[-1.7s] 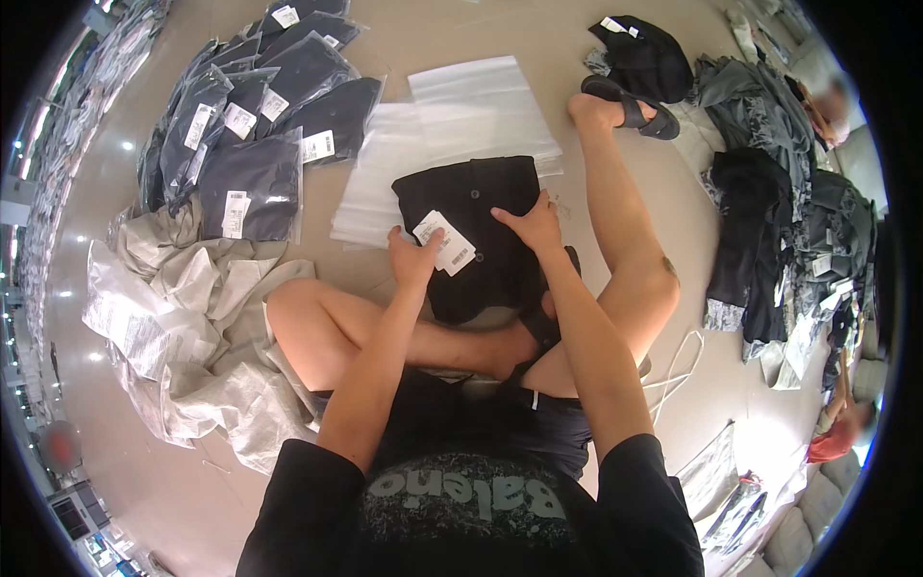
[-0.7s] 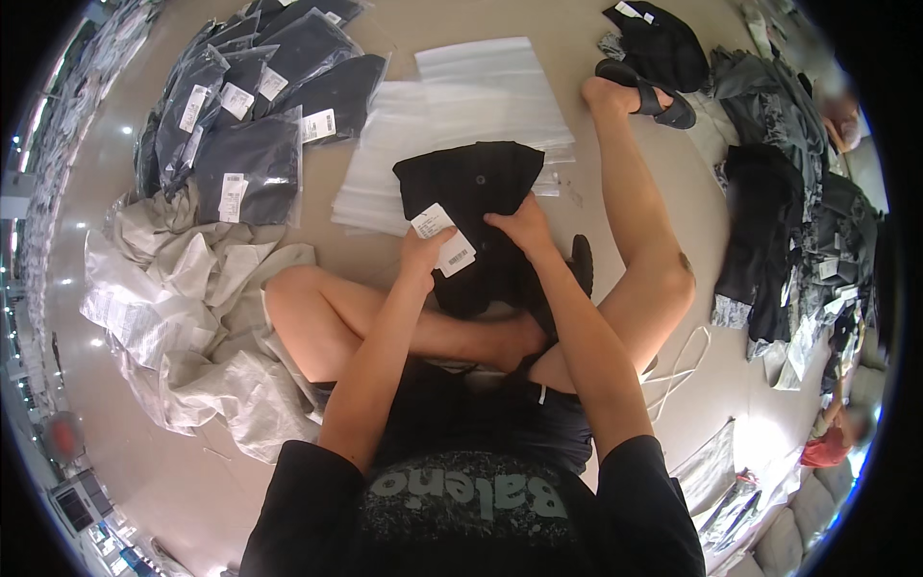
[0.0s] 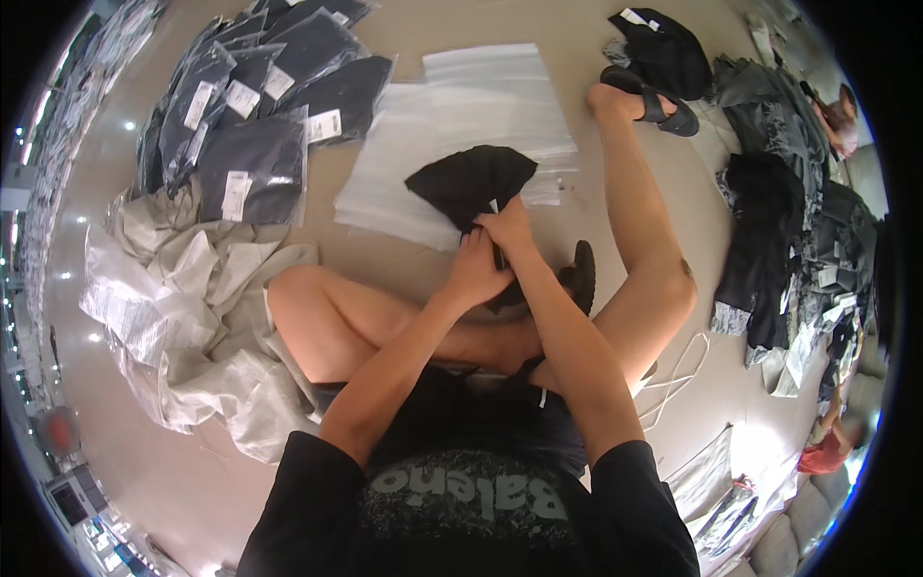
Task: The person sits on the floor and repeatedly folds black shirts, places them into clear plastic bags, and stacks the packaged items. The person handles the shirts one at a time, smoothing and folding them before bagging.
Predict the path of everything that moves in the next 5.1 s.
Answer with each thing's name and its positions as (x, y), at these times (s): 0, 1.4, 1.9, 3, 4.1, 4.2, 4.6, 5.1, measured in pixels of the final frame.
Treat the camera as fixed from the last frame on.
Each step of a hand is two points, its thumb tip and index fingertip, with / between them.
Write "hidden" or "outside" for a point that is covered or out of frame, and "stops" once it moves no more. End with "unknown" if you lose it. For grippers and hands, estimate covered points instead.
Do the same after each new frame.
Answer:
black shirt with patterned cuffs: (479, 202) (523, 303) (490, 335) (490, 358) (420, 346) (415, 346) (427, 339) (470, 261)
clear plastic bag: hidden (432, 219) (405, 257) (393, 295) (505, 260) (501, 256) (406, 228) (458, 207)
left hand: (505, 265)/(494, 232) (455, 220)/(457, 216) (418, 329)/(425, 306) (466, 343)/(487, 327) (421, 328)/(433, 328) (415, 319)/(430, 319) (351, 215)/(366, 204) (425, 258)/(438, 235)
right hand: (472, 215)/(497, 190) (533, 329)/(485, 306) (532, 336)/(486, 315) (528, 360)/(497, 344) (494, 377)/(449, 329) (481, 368)/(435, 325) (475, 346)/(447, 314) (478, 260)/(493, 249)

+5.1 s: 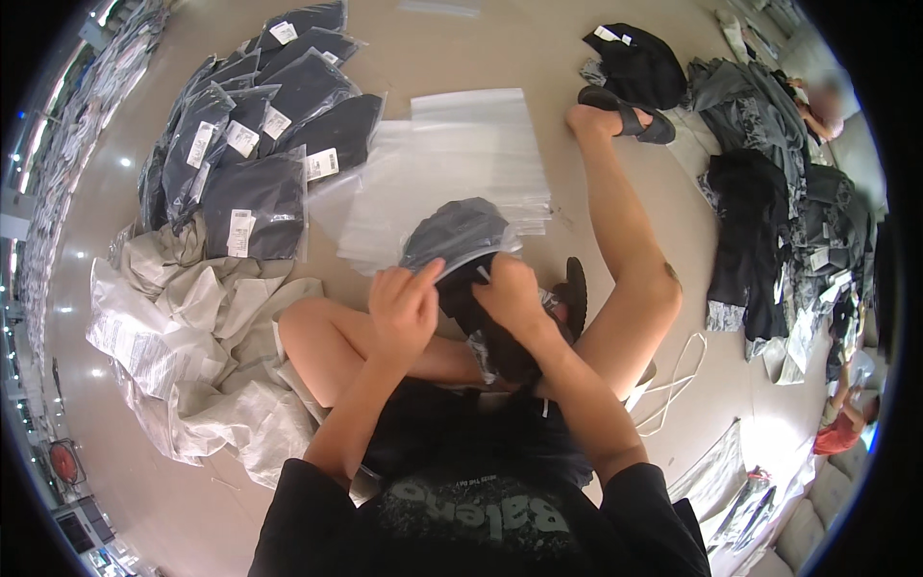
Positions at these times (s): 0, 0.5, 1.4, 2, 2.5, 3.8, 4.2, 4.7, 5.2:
black shirt with patterned cuffs: (470, 286) (457, 266) (454, 193) (443, 202) (448, 211) (408, 205) (460, 214) (456, 184) (479, 213)
clear plastic bag: (456, 235) (457, 219) (452, 201) (443, 202) (448, 211) (409, 210) (459, 207) (457, 190) (479, 215)
left hand: (428, 284)/(439, 261) (411, 292)/(418, 283) (444, 288)/(437, 277) (436, 279)/(427, 271) (434, 291)/(430, 287) (527, 192)/(531, 175) (434, 179)/(431, 170) (379, 233)/(374, 221) (440, 211)/(430, 223)
right hand: (477, 284)/(491, 273) (474, 250)/(475, 230) (450, 202)/(499, 168) (440, 258)/(438, 224) (489, 299)/(484, 273) (543, 184)/(539, 178) (560, 178)/(557, 175) (573, 185)/(568, 180) (446, 221)/(462, 183)

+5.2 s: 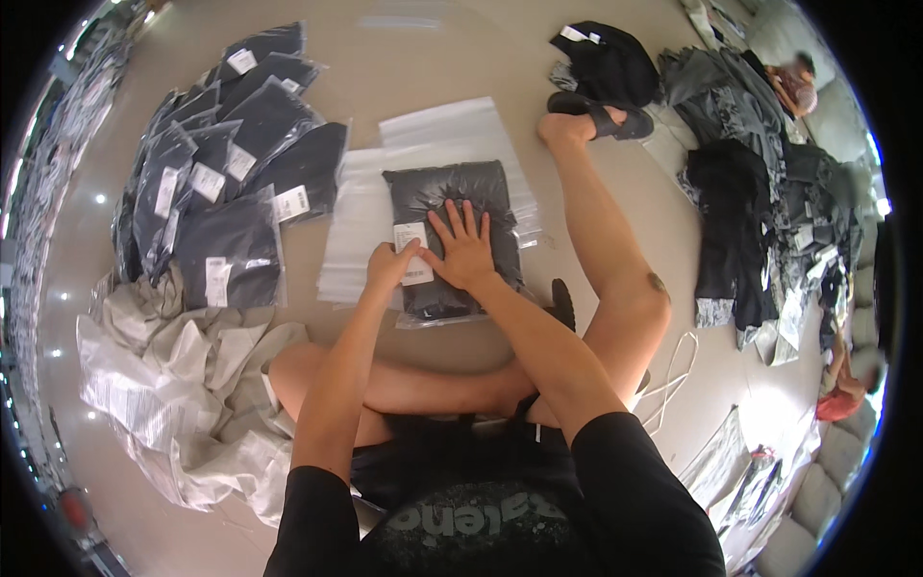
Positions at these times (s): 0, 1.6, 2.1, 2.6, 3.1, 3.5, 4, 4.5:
black shirt with patterned cuffs: (453, 235) (227, 241) stops
clear plastic bag: (453, 238) (227, 241) stops
black shirt with patterned cuffs: (607, 62) (591, 31) (551, 48) (395, 143) (421, 302) (417, 257) (432, 252) (427, 277)
left hand: (413, 243)/(405, 255) (345, 263)/(349, 251) (401, 145)/(308, 100) (262, 169)/(250, 144) (331, 308)/(342, 286) (409, 246)/(396, 239) (452, 253)/(431, 252) (428, 355)/(415, 353)
right hand: (420, 253)/(432, 212) outside unknown

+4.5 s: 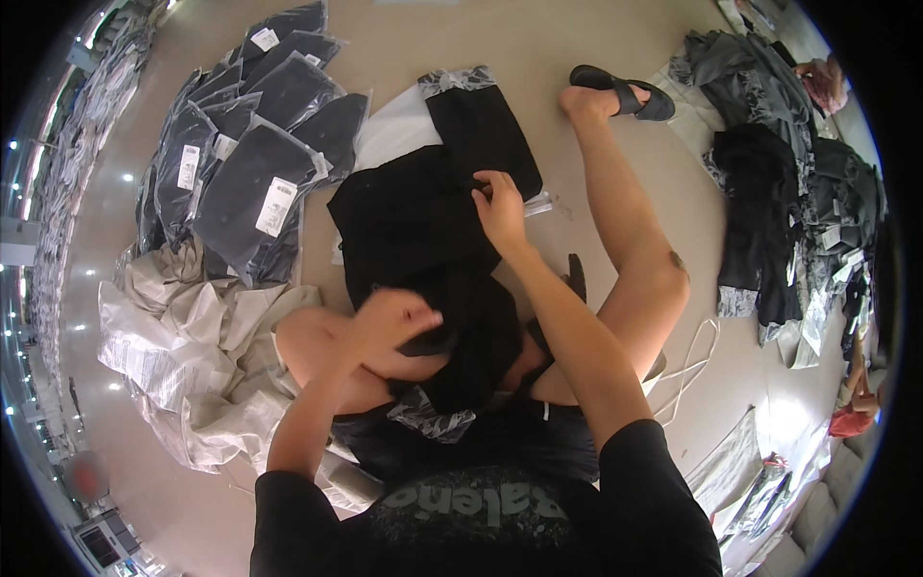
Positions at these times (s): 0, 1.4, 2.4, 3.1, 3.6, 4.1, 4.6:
black shirt with patterned cuffs: (430, 231) (427, 226) (348, 128) (454, 132) (441, 166) (396, 182) (340, 70)
left hand: (434, 317)/(423, 315) (470, 336)/(449, 318) (142, 189)/(125, 117) (223, 184)/(234, 164) (245, 203)/(254, 168) (180, 159)/(186, 152) (152, 123)/(153, 118)
right hand: (476, 193)/(479, 176) (525, 111)/(510, 98) (305, 52)/outside outside/(496, 16) (458, 60)/(445, 75) (523, 92)/(491, 76) outside

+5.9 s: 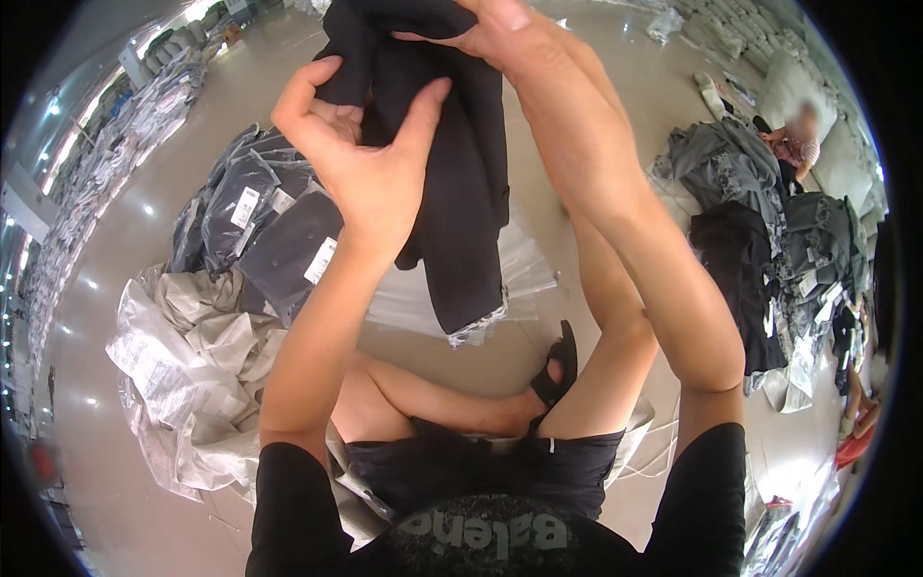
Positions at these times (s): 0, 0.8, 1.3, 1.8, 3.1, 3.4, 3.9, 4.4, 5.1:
black shirt with patterned cuffs: (447, 166) (486, 245) (478, 259) (479, 256) (488, 309) (482, 311) (490, 296) (493, 290) (496, 287)
left hand: (436, 92)/(326, 64) (444, 153)/(417, 138) (471, 305)/(460, 286) (499, 281)/(501, 265) (450, 306)/(448, 305) (452, 322)/(440, 329) (457, 304)/(450, 321) (466, 295)/(474, 308) (431, 317)/(425, 311)
right hand: outside/(424, 0) (511, 256)/(492, 269) (517, 278)/(530, 264) (510, 202)/(527, 196) (522, 276)/(536, 266) (507, 294)/(519, 265) (499, 322)/(498, 299) stops

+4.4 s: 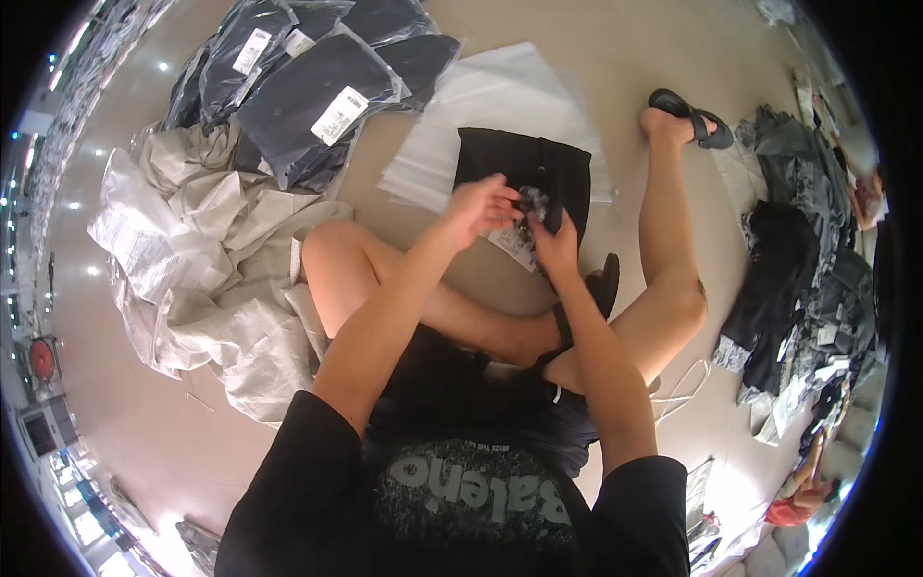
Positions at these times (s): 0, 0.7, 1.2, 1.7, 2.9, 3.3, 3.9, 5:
black shirt with patterned cuffs: (529, 185) (533, 182) (522, 204) (515, 209) (568, 193) (745, 256) (562, 264) (528, 307)
clear plastic bag: hidden hidden hidden hidden (477, 132) (501, 140) (512, 141) (514, 158)
left hand: (496, 183)/(502, 200) (447, 199)/(441, 189) (464, 179)/(466, 185) (478, 186)/(452, 186) (495, 184)/(493, 181) (510, 176)/(514, 169) (473, 177)/(469, 175) (484, 257)/(490, 260)
right hand: (523, 221)/(532, 198) (528, 224)/(532, 198) (498, 220)/(494, 191) (546, 205)/(560, 202) (583, 180)/(573, 176) (754, 259)/(725, 227) (570, 257)/(548, 224) (527, 293)/(520, 282)

